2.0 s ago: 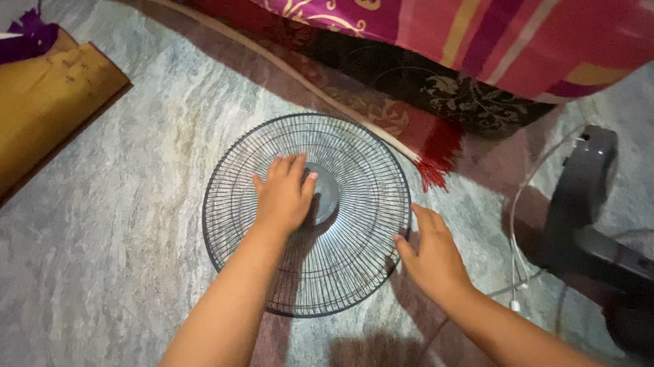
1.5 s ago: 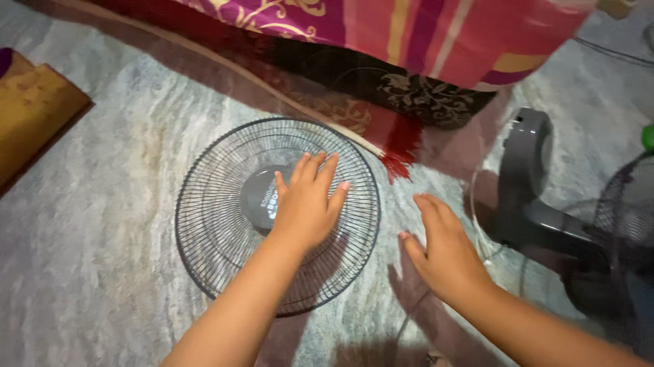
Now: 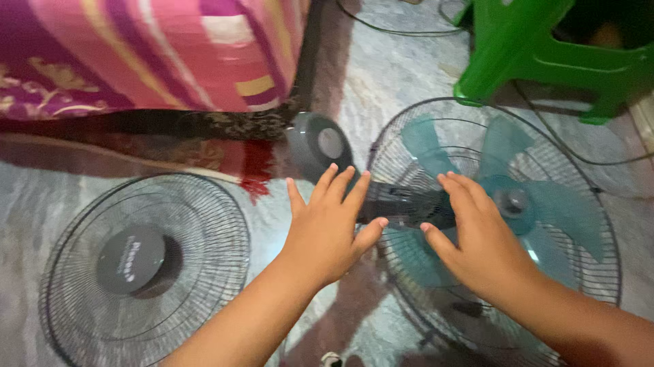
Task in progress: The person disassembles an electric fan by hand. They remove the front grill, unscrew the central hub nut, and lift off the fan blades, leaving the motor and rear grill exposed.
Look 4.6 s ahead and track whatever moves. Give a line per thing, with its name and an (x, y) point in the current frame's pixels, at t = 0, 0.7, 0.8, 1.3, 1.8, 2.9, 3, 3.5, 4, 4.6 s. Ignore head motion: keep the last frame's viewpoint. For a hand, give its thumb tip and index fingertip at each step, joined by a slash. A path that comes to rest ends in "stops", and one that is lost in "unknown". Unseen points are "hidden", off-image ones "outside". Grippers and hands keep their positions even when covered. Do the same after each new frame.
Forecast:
gray plastic hub nut: (514, 202) (514, 202) (514, 202) (514, 202) (493, 152) (490, 151) (489, 152) (488, 151) (490, 155) (495, 154)
left hand: (383, 225)/(362, 175) (461, 195)/(453, 145) (467, 196)/(464, 144) (471, 195)/(461, 141) (477, 200)/(456, 135) (477, 199)/(461, 133) (477, 200)/(460, 133) (480, 199)/(462, 133) stops
right hand: (425, 226)/(444, 175) (487, 198)/(504, 157) (489, 194)/(503, 156) (487, 181)/(498, 154) (465, 166)/(487, 153) (470, 168)/(489, 155) (470, 168)/(492, 158) (469, 158)/(491, 163) (473, 168)/(497, 161) (476, 176)/(494, 151)

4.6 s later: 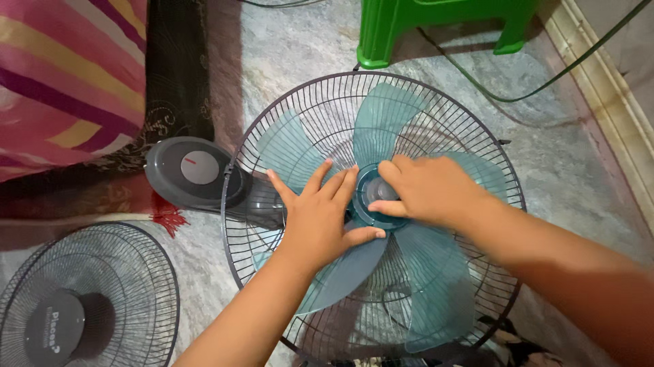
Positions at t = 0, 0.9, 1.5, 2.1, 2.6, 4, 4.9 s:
right hand: (374, 211)/(392, 175) (377, 208)/(393, 176) (377, 209)/(385, 178) (379, 207)/(400, 181) (375, 200)/(404, 183) (404, 210)/(382, 178) (393, 212)/(394, 178)

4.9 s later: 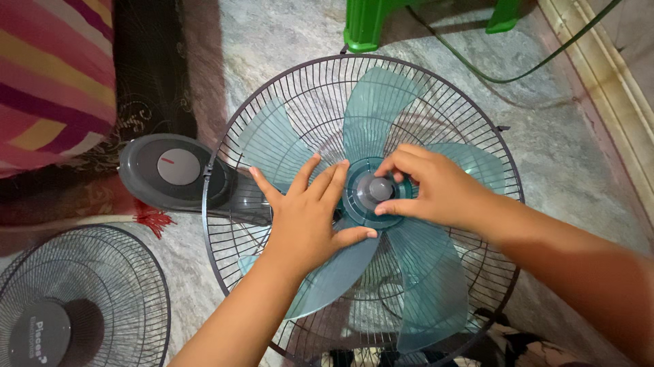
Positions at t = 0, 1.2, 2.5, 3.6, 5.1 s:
right hand: (382, 215)/(382, 180) (372, 214)/(377, 179) (371, 210)/(383, 180) (378, 209)/(375, 179) (388, 212)/(363, 181)

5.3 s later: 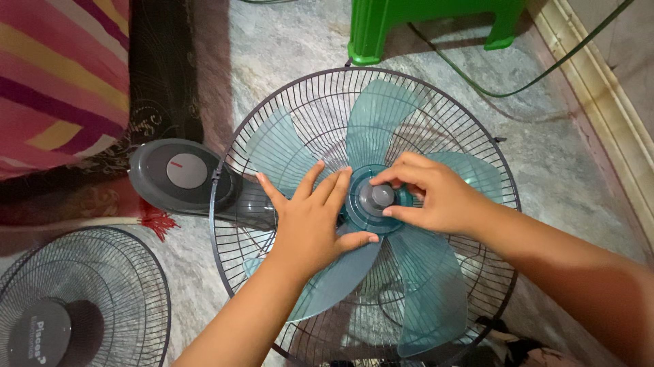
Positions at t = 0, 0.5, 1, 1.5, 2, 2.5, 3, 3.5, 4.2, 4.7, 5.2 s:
right hand: (390, 217)/(375, 187) (394, 216)/(369, 187) (394, 218)/(371, 185) (393, 222)/(379, 183) (387, 221)/(390, 188) (388, 220)/(392, 187) (387, 218)/(380, 187) (396, 214)/(374, 186) (385, 219)/(385, 186) (392, 215)/(382, 185) (391, 215)/(371, 184)

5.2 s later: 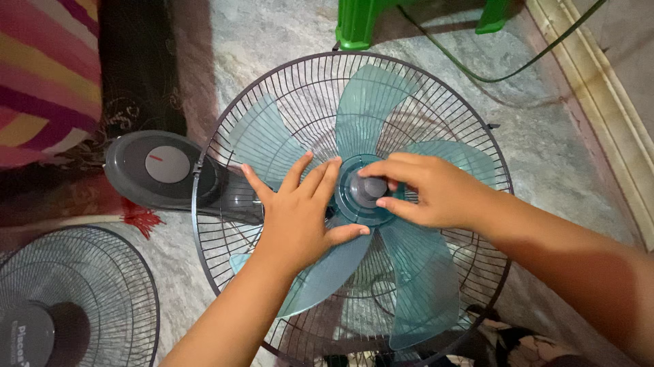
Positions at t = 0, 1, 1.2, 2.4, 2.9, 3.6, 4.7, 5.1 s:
right hand: (384, 208)/(364, 177) (387, 208)/(372, 173) (384, 208)/(370, 175) (377, 212)/(372, 176) (383, 210)/(368, 179) (378, 213)/(377, 176) (387, 208)/(363, 176) (377, 218)/(387, 178)

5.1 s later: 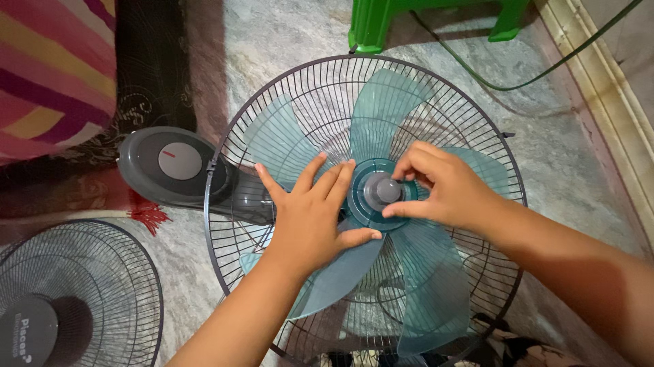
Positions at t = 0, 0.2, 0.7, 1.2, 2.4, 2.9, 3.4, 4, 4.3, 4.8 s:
right hand: (387, 220)/(398, 181) (395, 232)/(379, 164) (386, 221)/(391, 175) (393, 225)/(369, 176) (385, 222)/(367, 175) (364, 217)/(393, 185) (385, 221)/(360, 174) (371, 221)/(381, 173) (384, 213)/(363, 182) (364, 208)/(394, 184)

